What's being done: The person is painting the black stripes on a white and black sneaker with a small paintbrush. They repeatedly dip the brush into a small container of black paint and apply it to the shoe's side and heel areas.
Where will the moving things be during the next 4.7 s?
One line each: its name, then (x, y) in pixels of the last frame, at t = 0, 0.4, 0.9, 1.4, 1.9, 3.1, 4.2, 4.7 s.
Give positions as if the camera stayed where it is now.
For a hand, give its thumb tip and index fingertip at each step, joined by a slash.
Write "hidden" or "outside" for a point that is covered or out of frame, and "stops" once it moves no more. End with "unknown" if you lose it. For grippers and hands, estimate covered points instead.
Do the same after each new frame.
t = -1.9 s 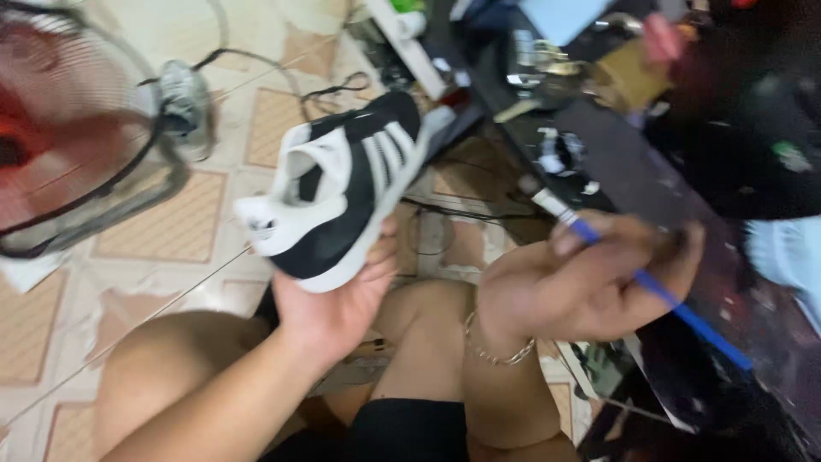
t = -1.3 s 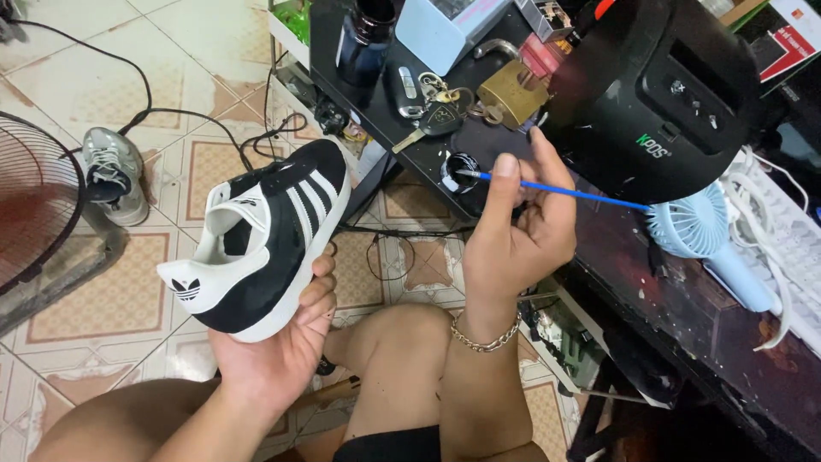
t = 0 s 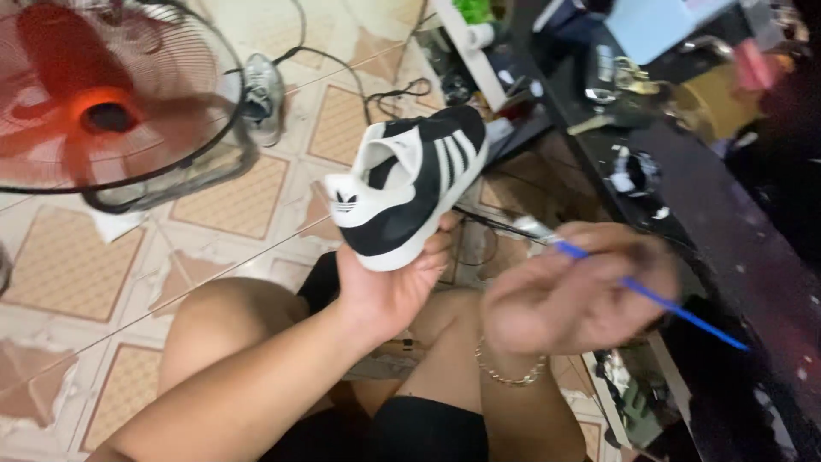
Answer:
small blue paintbrush: (629, 281) (499, 278) (497, 273) (498, 277) (507, 287) (735, 208) (604, 264) (508, 264)
left hand: (384, 203)/(431, 197) (376, 200)/(426, 193) (367, 198)/(429, 191) (370, 197)/(429, 193) (371, 196)/(430, 193) (378, 201)/(428, 195) (390, 199)/(436, 191) (387, 199)/(435, 192)
right hand: (616, 257)/(623, 242) (471, 262)/(495, 240) (472, 252)/(494, 237) (465, 255)/(489, 237) (464, 257)/(488, 241) (697, 170)/(729, 151) (603, 247)/(610, 224) (480, 247)/(499, 226)

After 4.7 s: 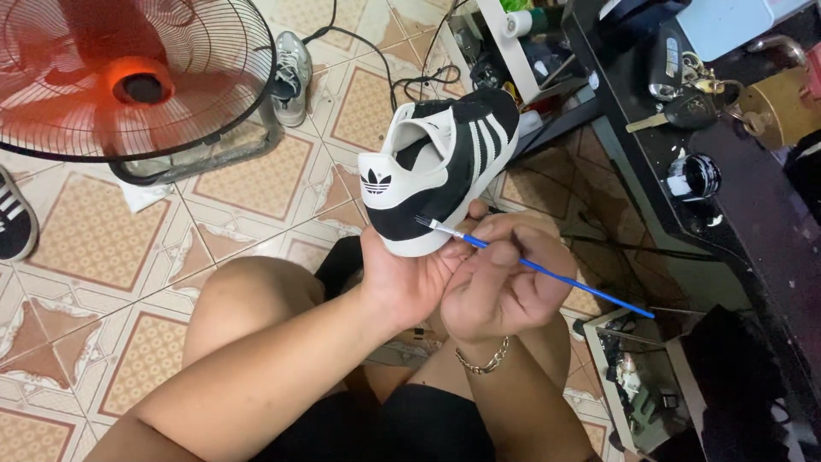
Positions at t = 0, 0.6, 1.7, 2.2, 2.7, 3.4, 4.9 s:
black sneaker with white stripes, unlaced: (436, 169) (440, 169) (441, 171) (442, 172) (372, 120) outside (377, 61)
small blue paintbrush: (534, 267) (535, 274) (545, 287) (539, 285) (590, 254) (591, 212) (594, 227)
left hand: (406, 192)/(457, 188) (398, 185)/(459, 184) (404, 184)/(463, 184) (411, 192)/(462, 189) (355, 131)/(393, 123) (311, 44)/outside (351, 100)/(403, 85)
right hand: (505, 248)/(526, 228) (505, 252)/(523, 235) (504, 257)/(523, 243) (496, 261)/(520, 246) (569, 232)/(592, 216) (579, 189)/(596, 178) (575, 206)/(596, 192)

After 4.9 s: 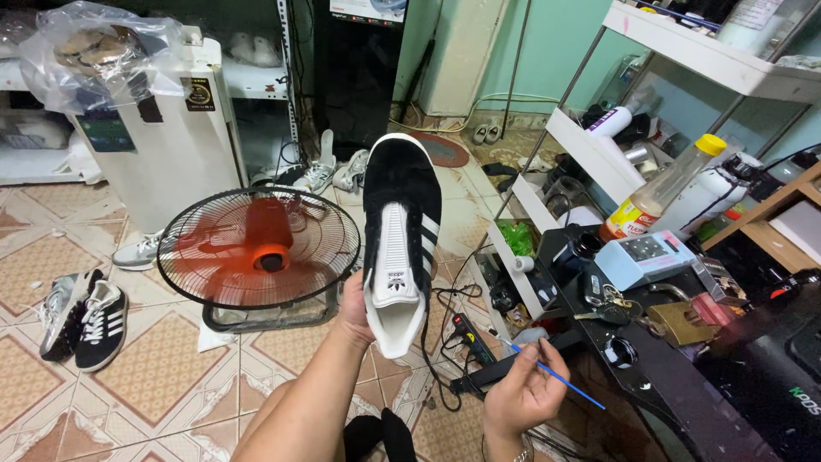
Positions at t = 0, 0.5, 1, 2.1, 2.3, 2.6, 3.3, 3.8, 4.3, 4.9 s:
black sneaker with white stripes, unlaced: (399, 241) (393, 236) (425, 303) (423, 317) (418, 315) (424, 307) (434, 308) stops
small blue paintbrush: (548, 370) (570, 400) (668, 377) (663, 366) (672, 393) (538, 368) (489, 379) (489, 379) (480, 385) (486, 387)
left hand: (380, 261)/(412, 256) (382, 259)/(417, 256) (412, 313)/(446, 315) (404, 323)/(444, 333) (406, 319)/(443, 326) (419, 313)/(449, 317) (427, 320)/(458, 327) (428, 320)/(455, 330) (423, 310)/(466, 324) (430, 323)/(460, 332)
right hand: (531, 350)/(546, 342) (553, 364)/(578, 363) (663, 353)/(698, 350) (635, 335)/(658, 328) (678, 374)/(700, 369) (541, 358)/(552, 346) (480, 366)/(488, 360) (479, 366)/(489, 361) (473, 371)/(482, 361) (480, 373)/(491, 364)

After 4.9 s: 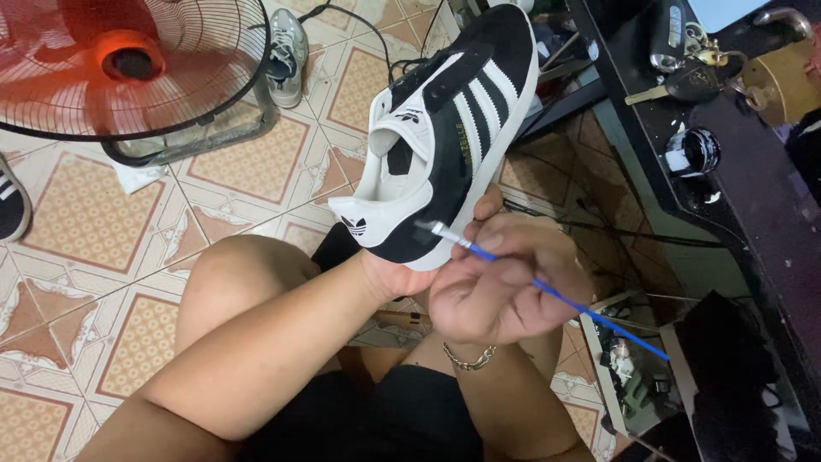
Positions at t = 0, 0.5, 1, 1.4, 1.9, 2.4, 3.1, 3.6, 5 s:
black sneaker with white stripes, unlaced: (443, 141) (447, 156) (452, 176) (451, 173) (452, 179) (451, 184) (455, 185) (457, 182) (437, 156)
small blue paintbrush: (541, 286) (717, 332) (800, 225) (816, 210) (806, 205) (804, 208) (797, 205) (808, 210) (554, 317)
left hand: (435, 170)/(482, 176) (437, 172)/(492, 199) (437, 174)/(501, 213) (432, 169)/(501, 218) (445, 175)/(478, 253) (445, 174)/(495, 238) (439, 175)/(504, 221) (438, 168)/(511, 218) (433, 181)/(481, 195)
right hand: (529, 265)/(551, 249) (681, 293)/(752, 290) (808, 197)/outside (768, 162)/(812, 146) (762, 158)/(793, 144) (760, 161)/(792, 149) (754, 160)/(786, 150) (759, 159)/(791, 145) (535, 299)/(558, 280)

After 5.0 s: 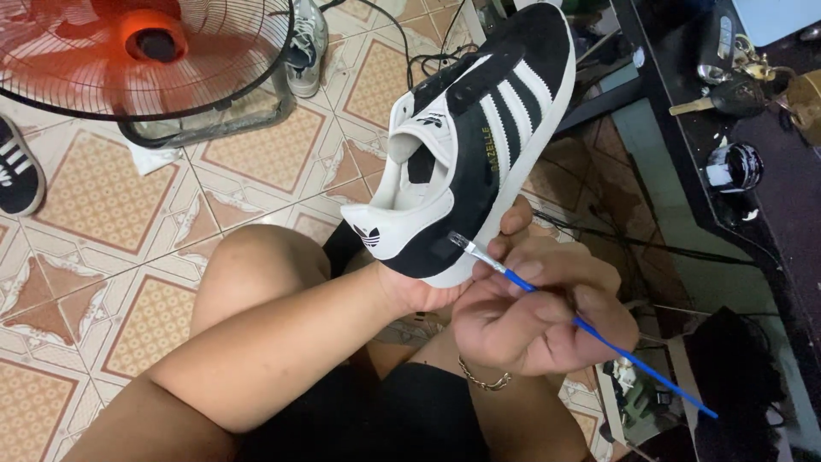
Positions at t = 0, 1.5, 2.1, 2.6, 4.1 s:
black sneaker with white stripes, unlaced: (464, 151) (464, 149) (447, 150) (464, 154) (463, 163)
small blue paintbrush: (581, 323) (583, 352) (669, 318) outside outside
left hand: (459, 177)/(506, 194) (461, 179)/(511, 190) (449, 173)/(495, 179) (463, 184)/(504, 186) (461, 194)/(500, 198)
right hand: (564, 304)/(586, 286) (544, 323)/(578, 302) (679, 304)/(697, 292) outside outside

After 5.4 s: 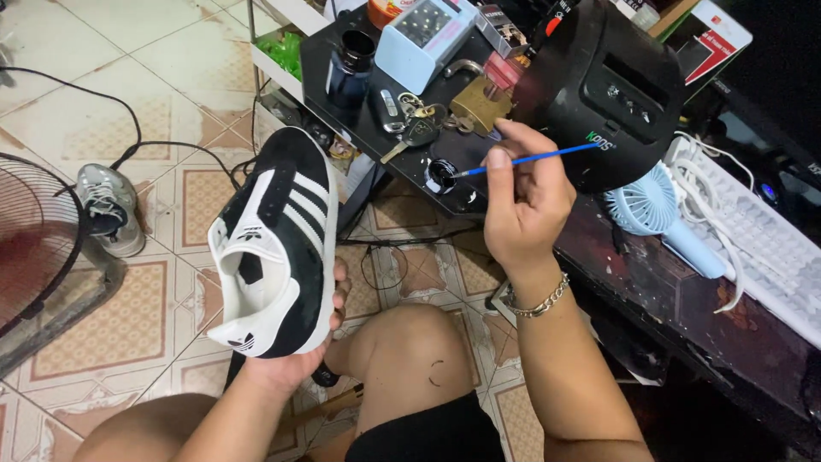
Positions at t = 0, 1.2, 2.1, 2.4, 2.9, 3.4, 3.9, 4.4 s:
black sneaker with white stripes, unlaced: (278, 246) (247, 227) (226, 221) (229, 219) (228, 227) (214, 245) (214, 243) (223, 244)
small blue paintbrush: (526, 159) (415, 183) (352, 264) (350, 271) (394, 261) (522, 185) (527, 180) (526, 176)
left hand: (289, 269)/(326, 250) (250, 243)/(291, 229) (222, 243)/(275, 224) (226, 243)/(279, 225) (231, 250)/(280, 230) (227, 263)/(282, 246) (226, 262)/(287, 248) (235, 263)/(291, 247)
right hand: (498, 150)/(507, 124) (430, 181)/(440, 161) (313, 261)/(350, 237) (312, 265)/(351, 247) (354, 244)/(395, 227) (494, 167)/(519, 155) (489, 161)/(508, 149) (485, 162)/(505, 144)

